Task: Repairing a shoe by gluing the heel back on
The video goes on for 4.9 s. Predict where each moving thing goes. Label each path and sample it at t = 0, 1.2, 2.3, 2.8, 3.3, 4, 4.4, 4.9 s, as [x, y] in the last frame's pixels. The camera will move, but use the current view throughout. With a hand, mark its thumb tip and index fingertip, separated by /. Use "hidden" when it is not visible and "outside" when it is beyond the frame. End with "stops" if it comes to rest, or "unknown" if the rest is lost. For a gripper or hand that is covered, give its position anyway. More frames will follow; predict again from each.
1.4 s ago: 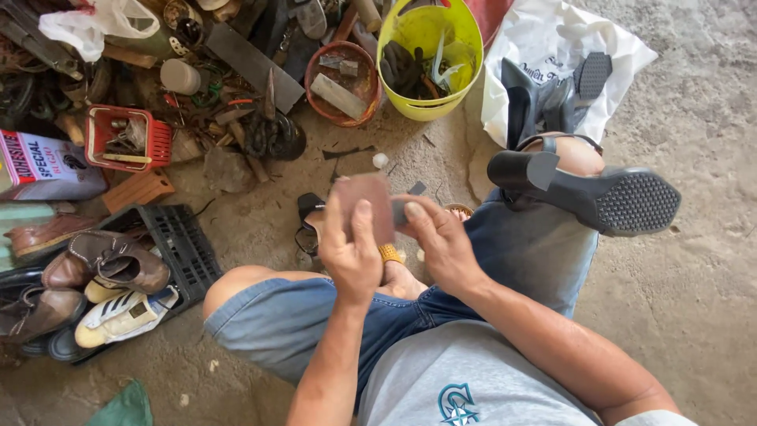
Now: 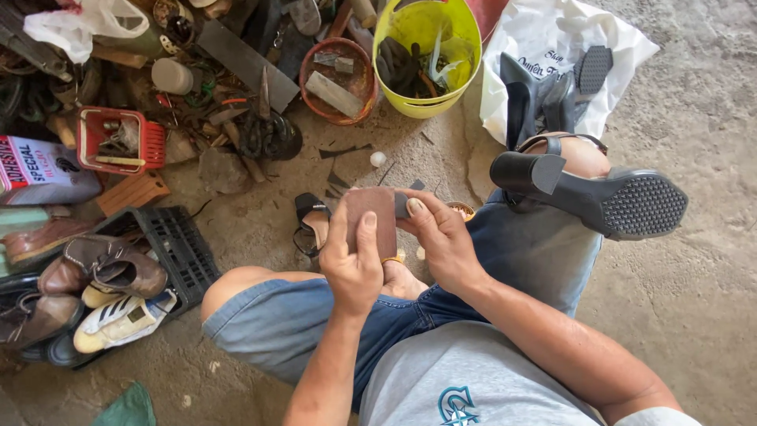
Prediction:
reddish-brown sandpaper piece: [371, 218] [345, 182] [326, 72] stops
black rubber heel tip: [402, 206] [396, 212] [431, 243] [495, 242] [456, 233] [459, 230] stops
small white glue bottle: [377, 159] [377, 159] [350, 160] [316, 208] [363, 243] [376, 225] stops
black block-heel sandal: [585, 194] [585, 194] [585, 194] [520, 195] [505, 194] stops
left hand: [360, 214]/[344, 190] [340, 180]/[323, 166] [364, 158]/[356, 158] [329, 214]/[305, 194] [370, 255]/[354, 228] [389, 229]/[377, 204] [396, 226]/[383, 201] [390, 226]/[375, 201]
right hand: [415, 202]/[396, 188] [403, 209]/[391, 193] [450, 253]/[423, 222] [485, 254]/[489, 217] [453, 242]/[450, 211] [456, 237]/[453, 207] stops

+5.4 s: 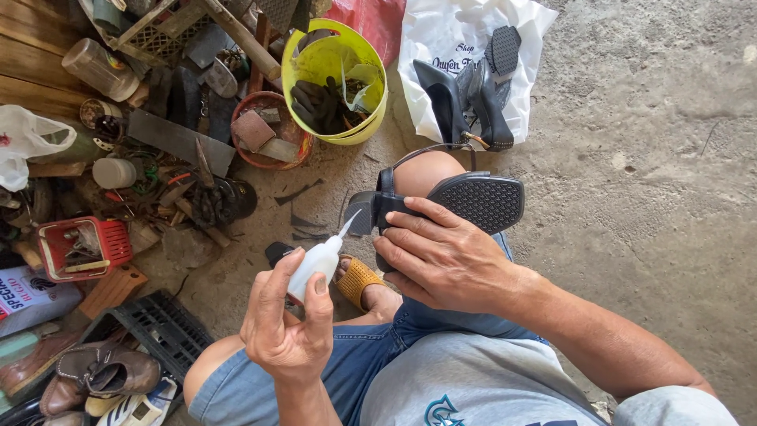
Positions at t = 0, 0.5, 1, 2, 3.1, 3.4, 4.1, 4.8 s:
small white glue bottle: [313, 270] [314, 270] [291, 263] [302, 257] [308, 251] [312, 245] [299, 249] [297, 255]
left hand: [313, 276]/[297, 256] [315, 273]/[301, 254] [288, 262]/[272, 249] [303, 256]/[284, 242] [305, 252]/[288, 238] [309, 246]/[294, 232] [299, 254]/[280, 237] [293, 258]/[277, 243]
right hand: [382, 273]/[373, 243] [383, 272]/[375, 244] [389, 270]/[380, 243] [396, 260]/[384, 242] [396, 259]/[384, 239] [399, 257]/[383, 239] [390, 264]/[383, 239] [389, 265]/[381, 237]

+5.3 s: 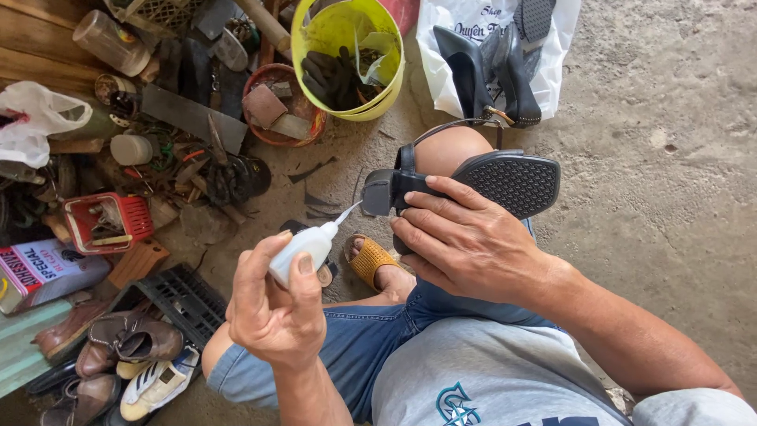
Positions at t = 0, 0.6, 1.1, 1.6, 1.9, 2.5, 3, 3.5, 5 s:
small white glue bottle: [303, 252] [313, 264] [302, 256] [312, 239] [310, 242] [321, 242] [325, 253] [327, 261] [313, 242]
left hand: [301, 257]/[285, 241] [310, 265]/[295, 250] [297, 256]/[282, 241] [309, 242]/[296, 226] [307, 243]/[293, 228] [322, 241]/[307, 223] [326, 255]/[311, 237] [327, 264]/[311, 247] [316, 241]/[302, 226]

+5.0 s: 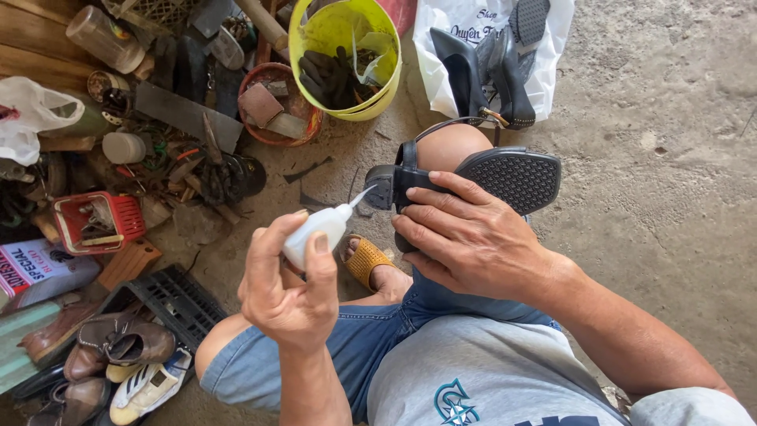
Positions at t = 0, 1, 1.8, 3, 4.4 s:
black rubber heel tip: [403, 243] [446, 223] [456, 221] [457, 208] [453, 218]
small white glue bottle: [316, 235] [357, 285] [344, 289] [370, 312] [357, 276]
left hand: [319, 234]/[305, 219] [348, 298]/[321, 266] [338, 300]/[308, 269] [362, 322]/[339, 292] [353, 287]/[329, 253]
right hand: [401, 251]/[392, 222] [474, 242]/[435, 190] [486, 243]/[445, 189] [489, 232]/[450, 178] [484, 236]/[443, 187]

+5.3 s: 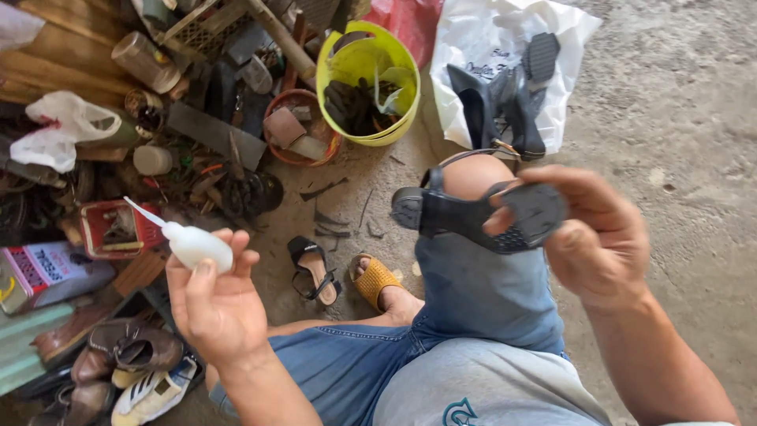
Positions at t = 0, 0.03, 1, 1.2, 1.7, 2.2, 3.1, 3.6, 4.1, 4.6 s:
black rubber heel tip: [535, 212] [543, 203] [613, 160] [588, 156] [546, 150] [484, 219] [376, 311] [379, 303] [377, 303] [377, 298]
small white glue bottle: [198, 247] [195, 244] [304, 144] stops
black block-heel sandal: [467, 218] [467, 218] [467, 218] [467, 218] [463, 221] [376, 274] [336, 373] [353, 347] [352, 346] [349, 341]
left hand: [210, 261]/[201, 237] [208, 255]/[198, 233] [310, 153]/[296, 147] [312, 159]/[304, 155] [423, 237]/[413, 187] [305, 288]/[326, 232] [353, 402]/[301, 349] [368, 376]/[312, 332] [368, 374]/[312, 332] [359, 362]/[310, 328]
right hand: [562, 237]/[531, 178] [569, 227]/[541, 168] [623, 178]/[617, 134] [600, 171]/[598, 128] [562, 169]/[553, 125] [509, 244]/[482, 186] [399, 316]/[353, 292] [399, 311]/[353, 291] [397, 311]/[353, 290] [396, 305]/[351, 287]

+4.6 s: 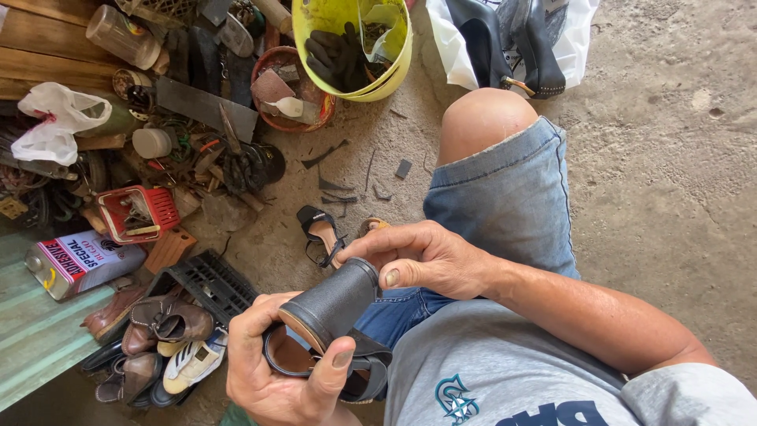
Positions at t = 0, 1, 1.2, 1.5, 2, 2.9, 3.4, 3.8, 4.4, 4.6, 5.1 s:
black rubber heel tip: [365, 270] [360, 254] [361, 254] [360, 253] [363, 253] [361, 267] [370, 245] [382, 240] [375, 267] stops
black block-heel sandal: [328, 323] [322, 305] [322, 304] [322, 302] [325, 302] [323, 309] [327, 289] [322, 253] [315, 318] [311, 314] [321, 321]
left hand: [345, 341]/[295, 308] [324, 302]/[288, 284] [322, 302]/[290, 284] [321, 300]/[292, 281] [329, 304]/[295, 285] [381, 336]/[352, 333] [386, 316]/[368, 295] [374, 326]/[397, 297] [403, 324]/[364, 285] [398, 327]/[364, 292] [393, 329]/[369, 298]
right hand: [383, 278]/[340, 260] [377, 264]/[359, 253] [376, 267]/[361, 255] [375, 268]/[360, 254] [378, 265]/[363, 254] [409, 339]/[365, 261] [388, 313]/[377, 239] [377, 305]/[378, 236] [374, 340]/[366, 274] [376, 338]/[364, 275] [372, 325]/[359, 274]

